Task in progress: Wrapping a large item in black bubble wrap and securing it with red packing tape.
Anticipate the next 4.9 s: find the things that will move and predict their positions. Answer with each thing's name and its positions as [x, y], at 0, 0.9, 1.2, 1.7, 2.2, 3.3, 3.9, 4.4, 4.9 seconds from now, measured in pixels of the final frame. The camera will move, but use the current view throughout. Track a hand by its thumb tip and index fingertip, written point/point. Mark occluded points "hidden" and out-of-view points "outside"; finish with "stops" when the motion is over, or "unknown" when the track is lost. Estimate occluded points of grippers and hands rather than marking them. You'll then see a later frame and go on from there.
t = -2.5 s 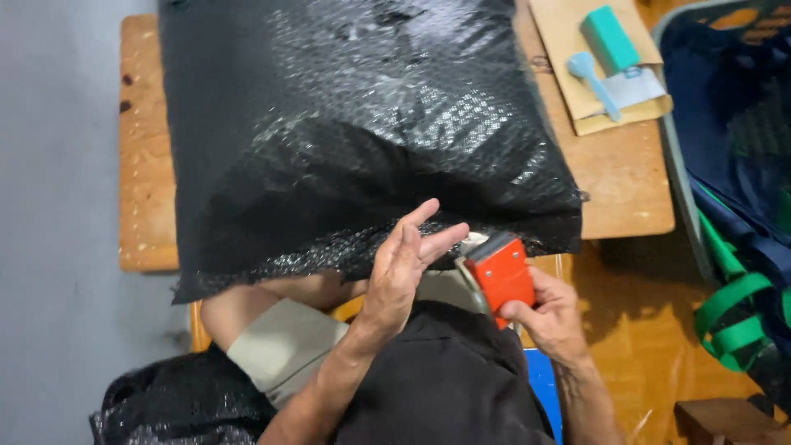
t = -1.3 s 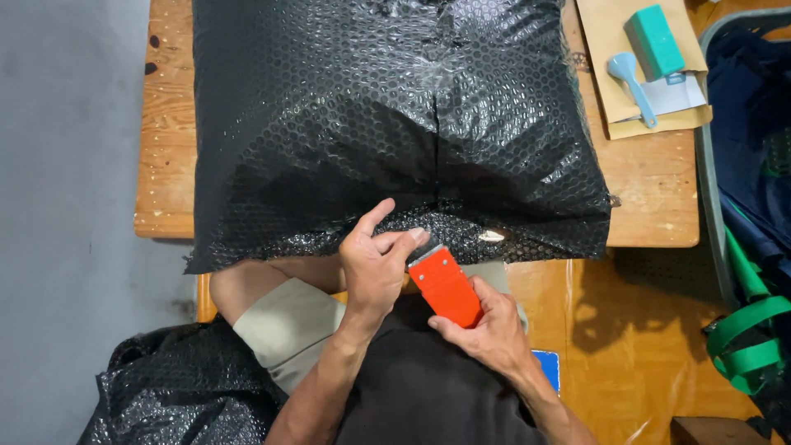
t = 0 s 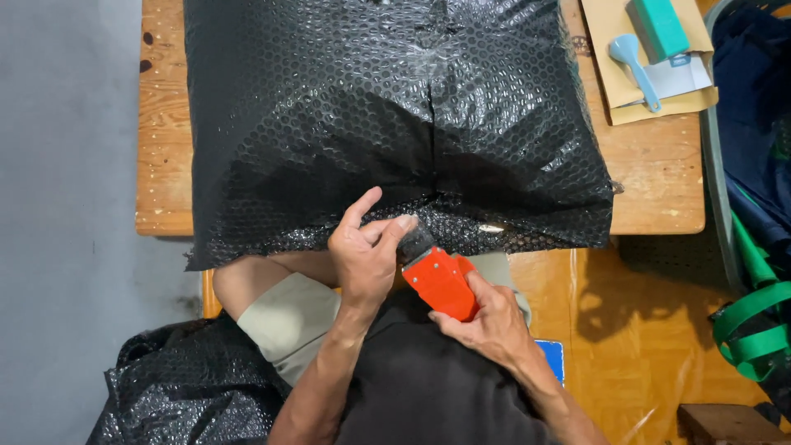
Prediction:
red tape dispenser: [440, 284] [442, 277] [437, 271] [457, 272] [556, 250] [681, 182] stops
strip of clear tape: [418, 237] [418, 233] [418, 229] hidden hidden [512, 236] [504, 250] [495, 262] [489, 276]
left hand: [403, 226]/[377, 195] [405, 223]/[378, 188] [408, 225]/[382, 192] [477, 274]/[463, 237] [606, 399]/[617, 399] [449, 233]/[478, 208] [427, 240]/[472, 202] [415, 245]/[457, 197] [419, 228]/[473, 191]
right hand: [439, 317]/[449, 286] [430, 312]/[453, 298] [427, 304]/[447, 283] [445, 299]/[463, 283] [553, 279]/[571, 266] [525, 235]/[518, 221] [513, 251]/[514, 247] [513, 266]/[509, 272] [505, 295]/[511, 297]

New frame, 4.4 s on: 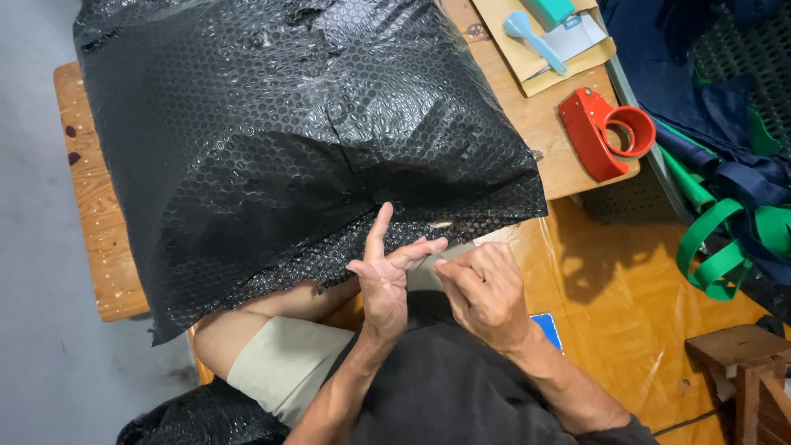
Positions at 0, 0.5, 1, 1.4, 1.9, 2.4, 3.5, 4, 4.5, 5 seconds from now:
large black bubble-wrapped package: [303, 136] [303, 136] [303, 136] [303, 136] [303, 136] [303, 136] [291, 122] [289, 127] [299, 124] [293, 126]
strip of clear tape: [430, 261] [424, 277] [568, 222] [557, 217] [558, 217] [564, 201] stops
left hand: [344, 267]/[384, 208] [345, 249]/[396, 198] [348, 244]/[406, 210] [349, 241]/[406, 211] [348, 241]/[396, 213] [344, 245]/[321, 224] [228, 239]/[145, 199] [196, 240]/[96, 244] [186, 260]/[127, 253] [176, 256]/[136, 262]
right hand: [438, 262]/[436, 269] [440, 292]/[443, 293] [599, 216]/[606, 227] [583, 201]/[587, 214] [575, 199]/[581, 212] [598, 216]/[609, 224] [304, 244]/[287, 214] [236, 271]/[210, 256] [239, 255]/[221, 245] [291, 288]/[274, 266]

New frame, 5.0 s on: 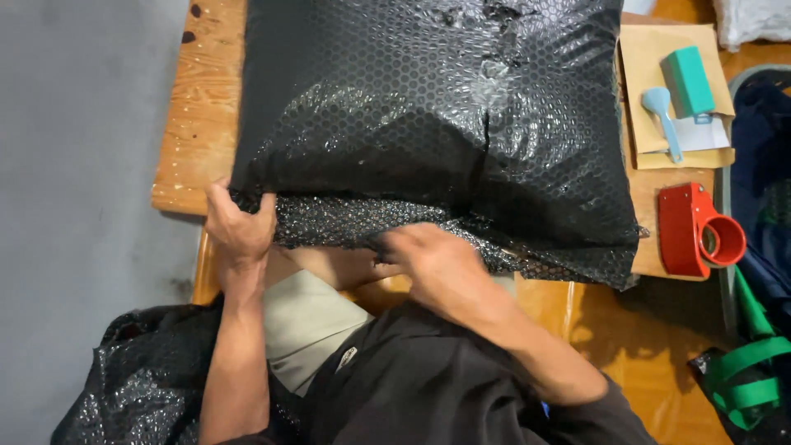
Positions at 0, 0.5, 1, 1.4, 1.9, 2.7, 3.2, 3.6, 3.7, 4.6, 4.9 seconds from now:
left hand: [270, 186]/[238, 178] [364, 184]/[349, 174] [520, 193]/[548, 164] [506, 188]/[539, 178] [520, 197]/[544, 170] [524, 180]/[549, 158] [523, 183]/[547, 155] [503, 173]/[543, 162] [504, 172]/[543, 163] [483, 214]/[533, 175] [418, 205]/[418, 204]
right hand: [381, 265]/[373, 238] [455, 232]/[453, 214] [486, 257]/[484, 234] [512, 227]/[518, 215] [485, 241]/[517, 202] [517, 260]/[518, 277] [479, 261]/[475, 273] [468, 258]/[464, 268] [465, 257]/[463, 268] [453, 257]/[450, 260] [448, 256]/[446, 264]

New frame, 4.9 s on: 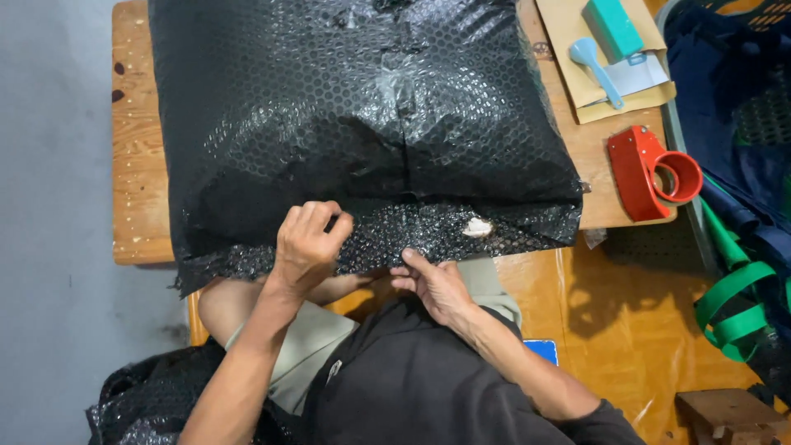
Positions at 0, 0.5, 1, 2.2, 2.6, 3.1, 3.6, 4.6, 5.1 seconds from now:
large black bubble-wrapped package: [361, 121] [368, 121] [365, 120] [361, 119] [357, 120] [359, 117] [356, 111] [345, 106] [345, 103]
left hand: [350, 213]/[352, 212] [335, 210]/[346, 198] [340, 220]/[347, 200] [369, 244]/[351, 237] [335, 203]/[335, 210] [334, 201]/[339, 203] [344, 200]/[340, 204] [283, 205]/[279, 205] [302, 203]/[287, 205]
right hand: [404, 254]/[404, 262] [404, 263]/[406, 281] [433, 206]/[438, 199] [425, 206]/[440, 204] [426, 206]/[441, 205] [442, 222]/[432, 208] [457, 174]/[458, 173] [367, 186]/[379, 182] [355, 183]/[377, 179]

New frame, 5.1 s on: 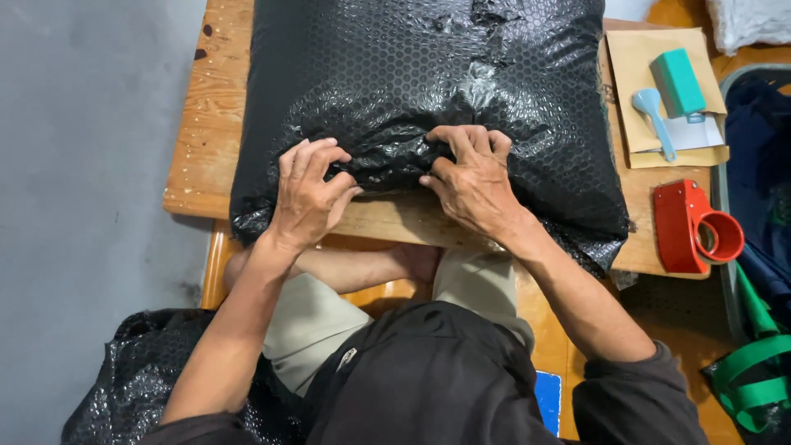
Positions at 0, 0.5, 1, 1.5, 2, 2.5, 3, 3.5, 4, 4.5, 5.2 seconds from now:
large black bubble-wrapped package: [426, 99] [428, 102] [428, 100] [429, 108] [432, 105] [433, 111] [445, 112] [436, 109] [433, 114] [420, 107] [417, 111]
strip of clear tape: [624, 279] [624, 279] [624, 279] [624, 279] [624, 279] [624, 279] [624, 279] [644, 284] [539, 249] [383, 197] [381, 190]
left hand: [363, 185]/[348, 184] [363, 182]/[372, 169] [395, 175]/[385, 172] [392, 168]/[384, 173] [394, 171]/[386, 174] [399, 174]/[394, 177] [401, 174]/[396, 173] [402, 173]/[394, 172] [396, 172]/[389, 170] [385, 153]/[385, 160] [375, 183]/[368, 169]
right hand: [418, 176]/[440, 176] [416, 169]/[440, 171] [418, 177]/[442, 175] [514, 212]/[506, 206] [512, 179]/[527, 178] [643, 226]/[630, 225] [647, 303]/[620, 298] [656, 292]/[657, 294] [472, 289]/[480, 278] [389, 208]/[397, 192] [391, 197]/[396, 182]

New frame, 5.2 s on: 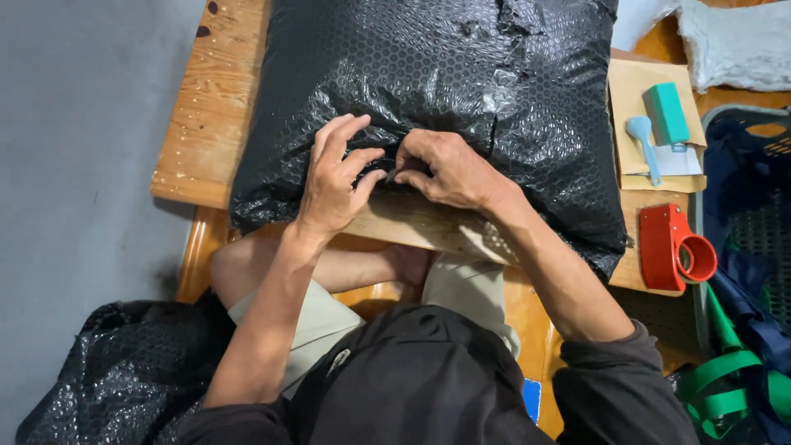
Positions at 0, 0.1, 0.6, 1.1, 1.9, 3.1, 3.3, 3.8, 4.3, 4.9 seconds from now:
large black bubble-wrapped package: [435, 101] [438, 102] [438, 100] [437, 100] [433, 101] [441, 104] [441, 103] [440, 100] [447, 114] [447, 111]
left hand: [386, 168]/[382, 153] [386, 167]/[382, 152] [388, 170]/[384, 151] [384, 161]/[378, 147] [386, 153]/[350, 127] [385, 150]/[357, 134] [385, 149]/[356, 133] [384, 166]/[355, 130] [457, 204]/[451, 164] [521, 202]/[508, 193]
right hand: [401, 182]/[408, 167] [401, 181]/[409, 166] [398, 168]/[403, 156] [393, 159]/[407, 99] [399, 139]/[442, 101] [400, 153]/[440, 95] [391, 161]/[438, 95] [401, 169]/[439, 97] [485, 247]/[525, 194] [553, 212]/[558, 207]

